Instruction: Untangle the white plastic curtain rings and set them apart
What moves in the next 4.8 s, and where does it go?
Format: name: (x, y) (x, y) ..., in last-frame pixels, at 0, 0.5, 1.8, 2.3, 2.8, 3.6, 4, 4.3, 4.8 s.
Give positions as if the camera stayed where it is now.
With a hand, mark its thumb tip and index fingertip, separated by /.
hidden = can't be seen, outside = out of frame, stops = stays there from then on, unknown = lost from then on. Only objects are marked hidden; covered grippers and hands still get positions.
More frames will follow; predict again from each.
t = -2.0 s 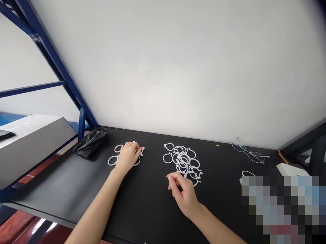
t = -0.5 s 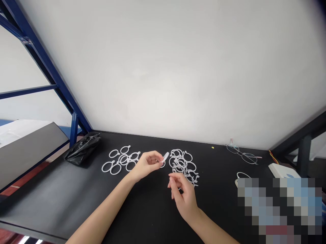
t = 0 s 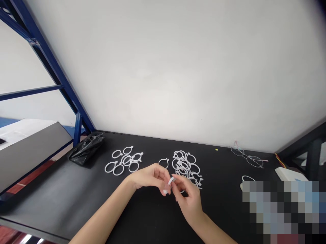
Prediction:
white plastic curtain ring: (169, 184) (176, 183) (171, 183) (171, 179) stops
left hand: (168, 193)/(171, 188) (173, 197)/(179, 175) (172, 190)/(177, 183) (177, 186)/(180, 177) (175, 173)/(174, 181) (175, 171)/(172, 183) (175, 172)/(172, 183) stops
right hand: (174, 183)/(172, 178) (176, 180)/(175, 187) (182, 180)/(178, 185) (180, 180)/(178, 182) (183, 179)/(178, 182) (180, 182)/(177, 189) (180, 181)/(179, 192) stops

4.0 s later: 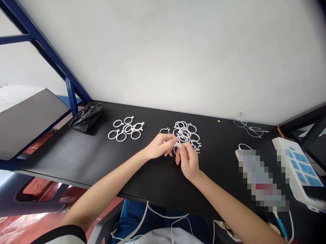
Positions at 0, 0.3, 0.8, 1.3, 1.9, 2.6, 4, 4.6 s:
white plastic curtain ring: (173, 143) (173, 143) (173, 143) (169, 143) (145, 122) (137, 122) (136, 126) (136, 126)
left hand: (178, 139)/(174, 148) (179, 140)/(174, 148) (178, 141)/(174, 148) (172, 140)/(174, 143) (146, 121)/(148, 124) (137, 119)/(139, 120) (169, 141)/(168, 129) (164, 129)/(161, 128)
right hand: (181, 147)/(180, 155) (181, 147)/(179, 156) (180, 147)/(179, 156) (176, 148)/(174, 151) (174, 150)/(172, 150) (172, 150)/(170, 150) (170, 152)/(168, 153) (173, 149)/(171, 149)

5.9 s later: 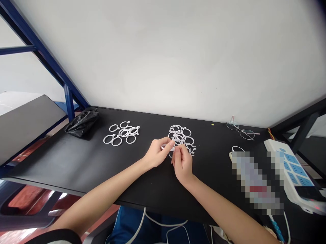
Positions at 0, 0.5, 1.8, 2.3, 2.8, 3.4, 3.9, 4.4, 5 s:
white plastic curtain ring: (167, 146) (167, 149) (163, 145) (163, 145) (162, 145) (160, 147) (161, 148) (161, 148) (159, 145)
left hand: (174, 140)/(171, 150) (171, 143)/(171, 150) (175, 146)/(169, 146) (169, 139)/(170, 145) (167, 138)/(168, 146) (164, 139)/(165, 148) (164, 139)/(166, 149) (166, 140)/(166, 150) (164, 138)/(165, 147)
right hand: (176, 148)/(175, 156) (176, 150)/(177, 162) (172, 152)/(170, 157) (171, 152)/(171, 159) (172, 152)/(172, 161) (169, 154)/(169, 163) (168, 156)/(169, 164) (169, 156)/(169, 164) (168, 155)/(174, 167)

